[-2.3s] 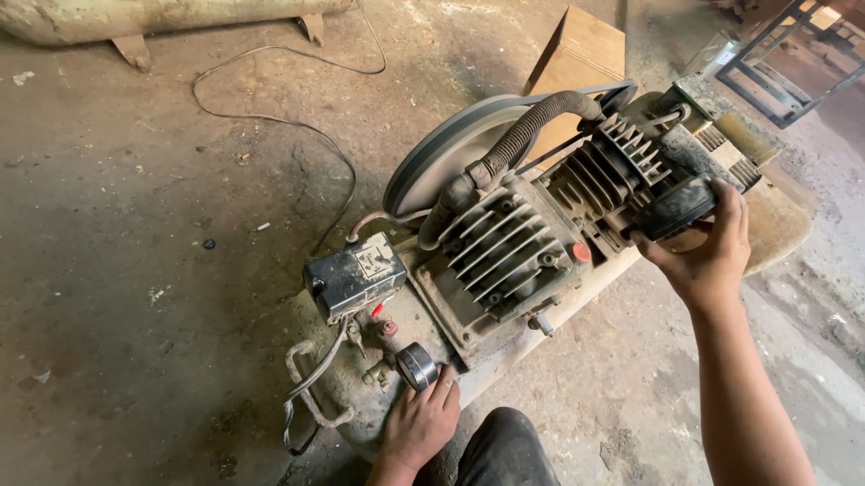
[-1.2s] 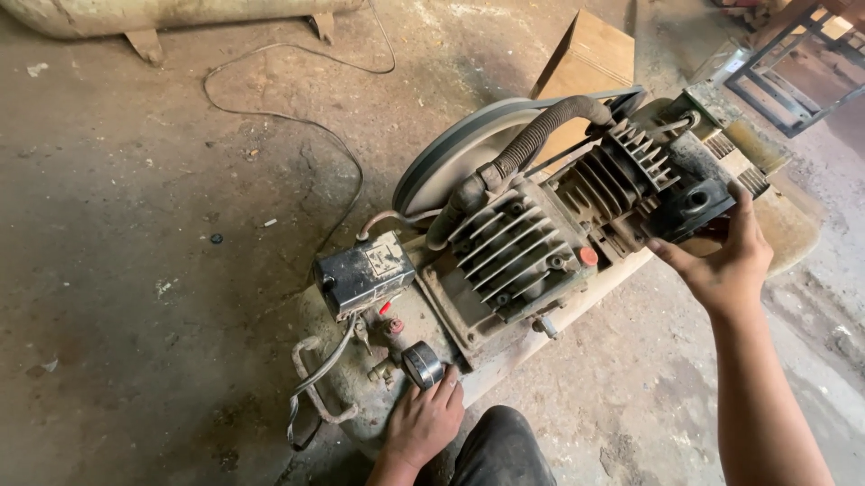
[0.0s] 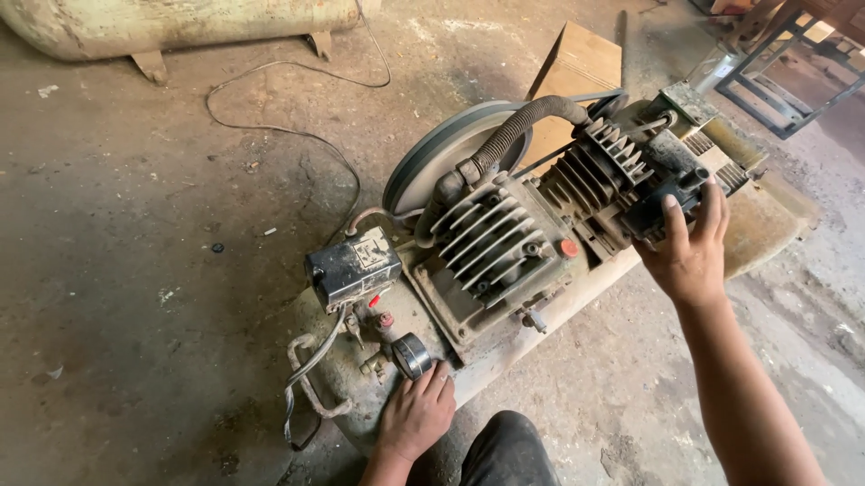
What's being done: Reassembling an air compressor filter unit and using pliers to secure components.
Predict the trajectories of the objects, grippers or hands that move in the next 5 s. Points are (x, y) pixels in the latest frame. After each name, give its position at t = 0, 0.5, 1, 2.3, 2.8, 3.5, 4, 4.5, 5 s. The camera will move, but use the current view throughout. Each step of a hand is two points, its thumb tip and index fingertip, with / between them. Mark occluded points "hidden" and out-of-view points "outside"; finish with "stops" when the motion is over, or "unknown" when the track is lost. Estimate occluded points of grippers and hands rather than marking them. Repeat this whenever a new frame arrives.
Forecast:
round black air filter housing: (665, 205) (661, 205) (669, 202) (673, 202) (665, 207) (671, 207) (659, 210) (709, 234) (703, 321)
right hand: (632, 225)/(670, 195) (623, 238)/(687, 181) (637, 225)/(695, 176) (649, 221)/(695, 181) (631, 235)/(694, 186) (642, 231)/(698, 184) (681, 203)/(682, 205) (738, 230)/(697, 215) (755, 302)/(662, 275)

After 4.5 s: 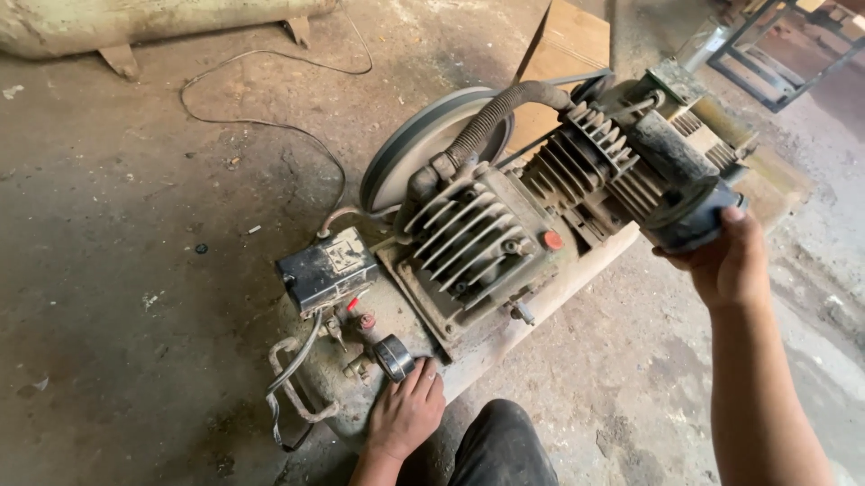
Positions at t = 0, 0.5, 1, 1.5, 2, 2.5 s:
round black air filter housing: (693, 216) (688, 306) (660, 384) (603, 421) (632, 396) (535, 427)
left hand: (440, 387)/(437, 379) (436, 387)/(434, 379) (566, 436)/(561, 422) (584, 421)/(584, 397) (622, 414)/(617, 391) (519, 405)/(516, 398)
right hand: (722, 211)/(682, 195) (740, 285)/(646, 261) (710, 352)/(612, 338) (630, 315)/(573, 332) (699, 437)/(588, 332) (618, 182)/(624, 175)

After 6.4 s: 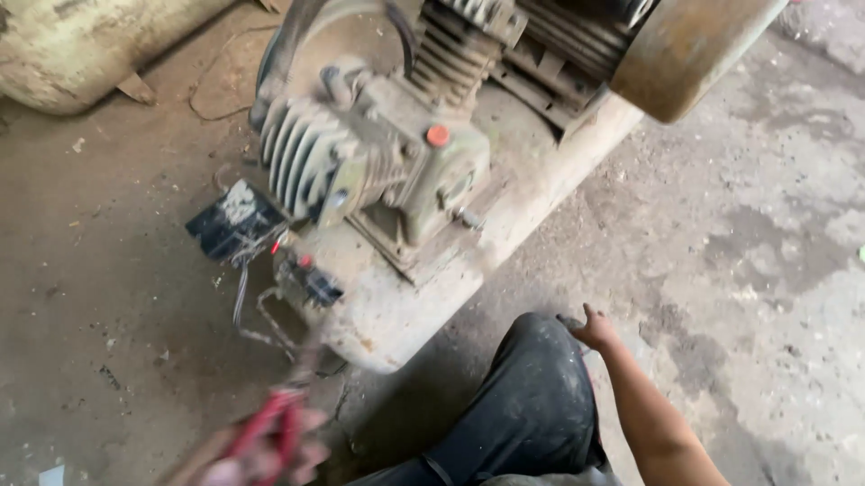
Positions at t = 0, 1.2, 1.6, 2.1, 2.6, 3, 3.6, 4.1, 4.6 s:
red-handled needle-nose pliers: hidden (544, 101) (538, 95) (567, 103) (544, 85) (553, 78) (546, 77) (543, 75) (561, 113)
right hand: (574, 324)/(583, 303) (559, 115)/(551, 140) (549, 103)/(563, 133) (575, 119)/(581, 144) (548, 100)/(557, 131) (556, 69)/(574, 99) (544, 80)/(559, 108) (554, 77)/(585, 86) (569, 125)/(580, 145)

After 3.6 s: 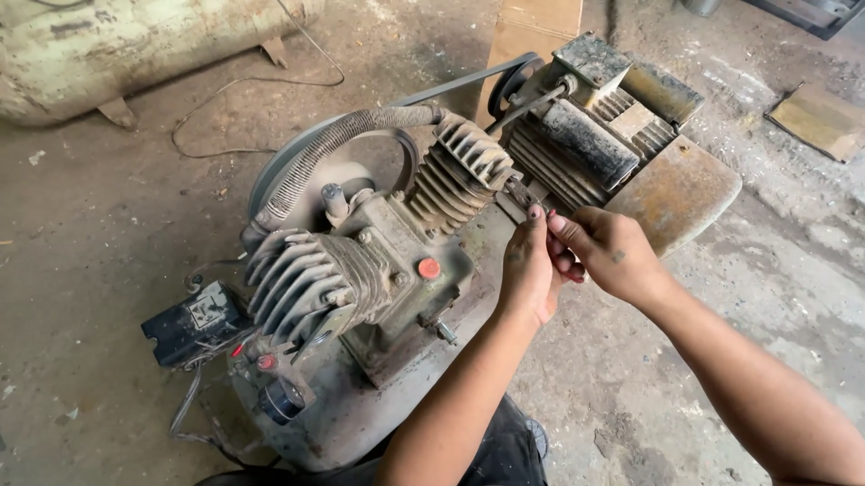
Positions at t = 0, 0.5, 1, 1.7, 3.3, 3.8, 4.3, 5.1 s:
red-handled needle-nose pliers: (543, 217) (541, 218) (553, 251) (516, 216) (509, 206) (524, 227) (515, 218) (517, 218)
left hand: (536, 203)/(554, 228) (517, 196)/(570, 218) (574, 244)/(557, 260) (456, 436)/(457, 425) unknown
right hand: (541, 222)/(552, 245) (552, 225)/(579, 240) (559, 261)/(567, 282) (516, 226)/(514, 234) (520, 228)/(506, 225) (515, 240)/(520, 255) (518, 231)/(511, 251) (511, 226)/(512, 255)

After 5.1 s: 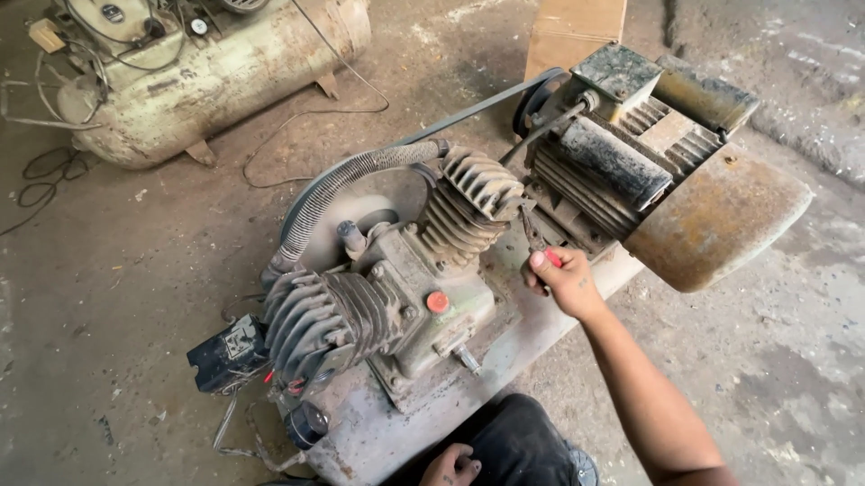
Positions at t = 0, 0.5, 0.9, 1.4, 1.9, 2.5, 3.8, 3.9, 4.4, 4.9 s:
red-handled needle-nose pliers: (541, 248) (579, 232) (575, 248) (554, 256) (577, 253) (563, 245) (557, 248) (559, 243) (571, 254) (548, 274)
left hand: (479, 458)/(471, 453) (485, 464)/(476, 456) (488, 464)/(481, 456) (497, 465)/(490, 458) (504, 472)/(499, 466) (599, 244)/(605, 258) (599, 238)/(601, 252) (597, 240)/(598, 252) (579, 235)/(594, 241) (571, 276)/(573, 269)
right hand: (534, 258)/(538, 288) (592, 238)/(627, 259) (575, 263)/(578, 288) (564, 263)/(552, 292) (580, 270)/(602, 287) (590, 268)/(580, 286) (574, 277)/(584, 280) (574, 282)/(583, 277) (576, 285)/(589, 280) (550, 295)/(552, 313)

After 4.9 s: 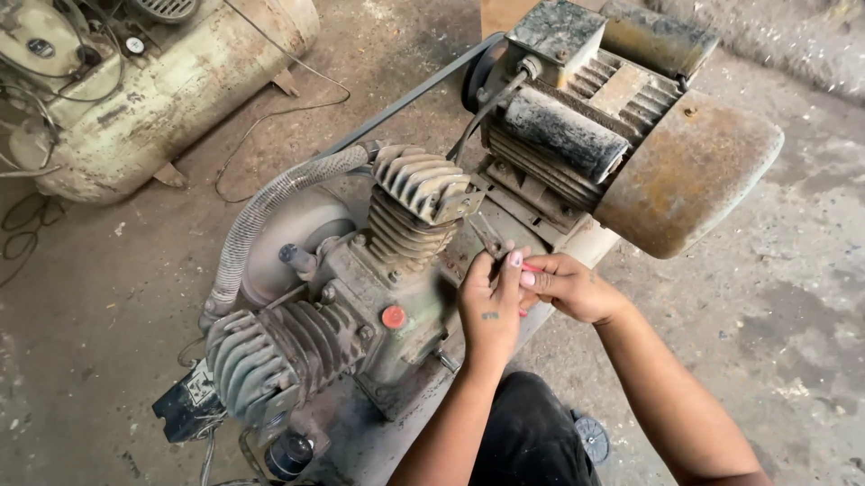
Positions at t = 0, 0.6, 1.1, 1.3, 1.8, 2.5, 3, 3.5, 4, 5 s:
round black air filter housing: (589, 437) (589, 437) (589, 437) (589, 437) (589, 437) (583, 434) (569, 472) outside outside outside
red-handled needle-nose pliers: (504, 257) (475, 414) (601, 416) (689, 440) (670, 452) (596, 421) (549, 401) (450, 453) outside outside
left hand: (525, 256)/(528, 248) (475, 419)/(487, 399) (443, 446)/(398, 416) (442, 445)/(387, 412) (455, 443)/(391, 409) (454, 453)/(398, 415) (445, 460)/(396, 416) outside outside outside
right hand: (509, 277)/(515, 295) (499, 391)/(510, 382) (600, 430)/(601, 437) (682, 438)/(691, 461) (681, 463)/(680, 476) (572, 434)/(597, 439) (611, 442)/(552, 416) outside outside outside

